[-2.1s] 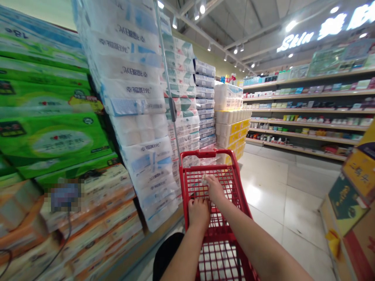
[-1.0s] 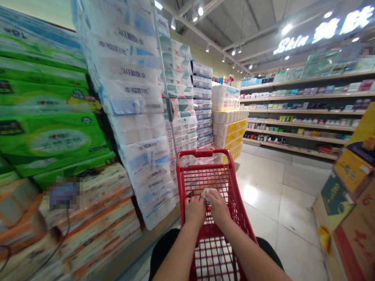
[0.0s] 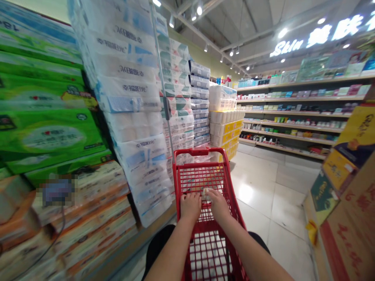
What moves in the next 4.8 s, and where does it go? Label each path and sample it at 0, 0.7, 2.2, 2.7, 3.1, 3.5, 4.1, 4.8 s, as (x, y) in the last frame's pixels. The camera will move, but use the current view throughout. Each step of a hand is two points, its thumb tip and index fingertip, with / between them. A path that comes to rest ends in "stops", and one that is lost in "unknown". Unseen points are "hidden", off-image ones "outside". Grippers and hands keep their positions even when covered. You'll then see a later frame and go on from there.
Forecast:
red shopping cart: (206, 217) (206, 218) (206, 217) (206, 217) (205, 214) (205, 207) (207, 211) (207, 214)
crumpled white cleaning cloth: (206, 194) (207, 203) (213, 190) (210, 198) (207, 198) (214, 170) (213, 178) (210, 182)
right hand: (213, 201)/(203, 193) (210, 207)/(205, 207) (220, 199)/(214, 188) (214, 205)/(208, 198) (214, 206)/(205, 199) (218, 175)/(215, 166) (219, 183)/(212, 178) (215, 189)/(210, 180)

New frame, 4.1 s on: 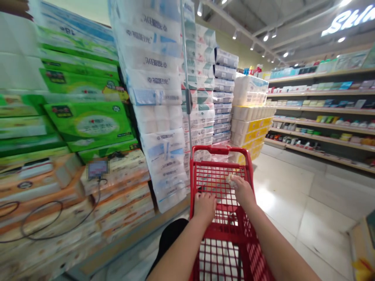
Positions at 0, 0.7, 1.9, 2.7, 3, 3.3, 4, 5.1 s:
crumpled white cleaning cloth: (231, 180) (228, 184) (218, 187) (225, 184) (217, 187) (231, 182) (220, 186) (237, 184)
right hand: (237, 187)/(230, 179) (233, 192)/(228, 182) (223, 193)/(216, 186) (228, 191)/(221, 183) (222, 195)/(215, 188) (234, 190)/(230, 180) (225, 193)/(219, 185) (237, 189)/(235, 179)

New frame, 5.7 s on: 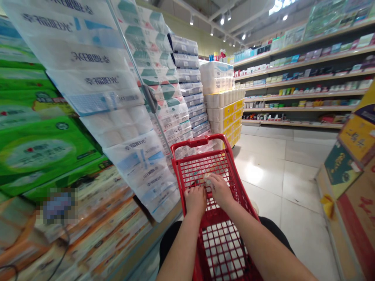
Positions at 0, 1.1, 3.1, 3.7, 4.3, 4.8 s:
red shopping cart: (215, 208) (215, 208) (216, 209) (228, 187) (235, 187) (235, 186)
crumpled white cleaning cloth: (207, 179) (215, 174) (228, 200) (229, 193) (211, 204) (223, 202)
left hand: (204, 190)/(204, 189) (205, 189)/(205, 187) (228, 244)/(229, 244) (207, 208)/(209, 211) (196, 202)/(200, 202) (194, 200)/(197, 203)
right hand: (214, 184)/(206, 178) (219, 180)/(213, 172) (230, 201)/(225, 200) (238, 199)/(232, 189) (217, 209)/(210, 202) (230, 206)/(226, 200)

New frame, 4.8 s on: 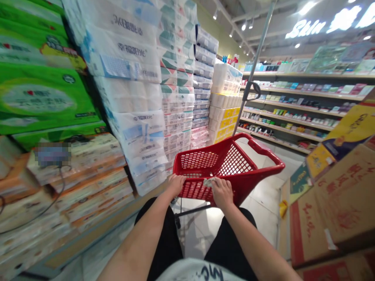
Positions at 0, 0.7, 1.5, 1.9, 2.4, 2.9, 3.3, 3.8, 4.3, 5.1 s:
red shopping cart: (220, 173) (217, 172) (215, 172) (214, 171) (213, 172) (213, 171) (214, 170) (215, 172) stops
crumpled white cleaning cloth: (208, 183) (205, 188) (234, 179) (235, 181) (229, 184) (218, 184) (207, 188) (195, 190) (189, 193) (184, 195)
right hand: (213, 186)/(210, 182) (210, 190)/(207, 187) (239, 179)/(234, 175) (243, 182)/(238, 175) (235, 186)/(231, 179) (224, 183)/(219, 177) (214, 189)/(208, 183) (203, 190)/(197, 187) (197, 191)/(191, 188) (189, 194)/(185, 191)

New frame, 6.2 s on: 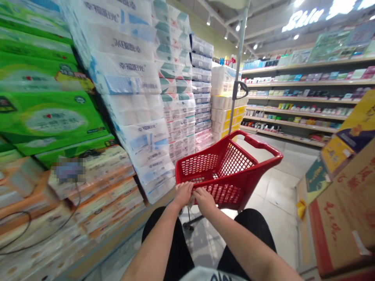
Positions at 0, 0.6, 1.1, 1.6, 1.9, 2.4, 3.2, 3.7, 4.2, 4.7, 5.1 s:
red shopping cart: (221, 175) (221, 175) (221, 174) (221, 174) (220, 173) (219, 172) (223, 175) (223, 176) (216, 178) stops
crumpled white cleaning cloth: (193, 197) (198, 200) (208, 198) (217, 195) (222, 196) (228, 197) (206, 192) (196, 189) (178, 193) (175, 185) (175, 186)
left hand: (192, 186)/(194, 186) (191, 185)/(193, 185) (191, 185)/(193, 184) (191, 184)/(193, 186) (191, 185)/(192, 186) (190, 184)/(191, 186) (201, 191)/(203, 183) (190, 190)/(195, 182) (173, 193)/(175, 187) (173, 186)/(168, 180) (173, 189)/(173, 185)
right hand: (197, 197)/(193, 195) (201, 198)/(199, 198) (210, 196)/(207, 194) (219, 193)/(215, 190) (225, 195)/(220, 190) (232, 196)/(226, 190) (214, 187)/(208, 184) (229, 179)/(232, 181) (215, 178)/(218, 180) stops

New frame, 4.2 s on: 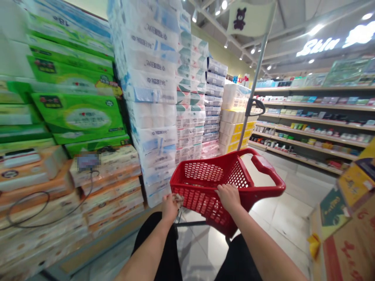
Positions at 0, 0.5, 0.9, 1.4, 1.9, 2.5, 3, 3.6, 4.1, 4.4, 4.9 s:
crumpled white cleaning cloth: (178, 200) (177, 191) (177, 192) (182, 200) (198, 209) (190, 199) (195, 201) (203, 207) (207, 211) (212, 216) (217, 206)
left hand: (174, 199)/(176, 194) (174, 192)/(171, 185) (174, 195)/(175, 191) (182, 202)/(183, 198) (191, 205)/(193, 202) (192, 197)/(186, 194) (192, 209)/(198, 203) (198, 211)/(206, 208) (206, 211)/(207, 204) (208, 206)/(211, 206) (202, 193)/(201, 197)
right hand: (217, 190)/(220, 193) (215, 189)/(218, 191) (215, 190)/(219, 193) (215, 190)/(219, 193) (215, 191)/(219, 193) (214, 191)/(218, 193) (215, 191)/(219, 194) (215, 192)/(219, 194) (213, 205)/(212, 196) (214, 219)/(209, 208) (217, 214)/(213, 206)

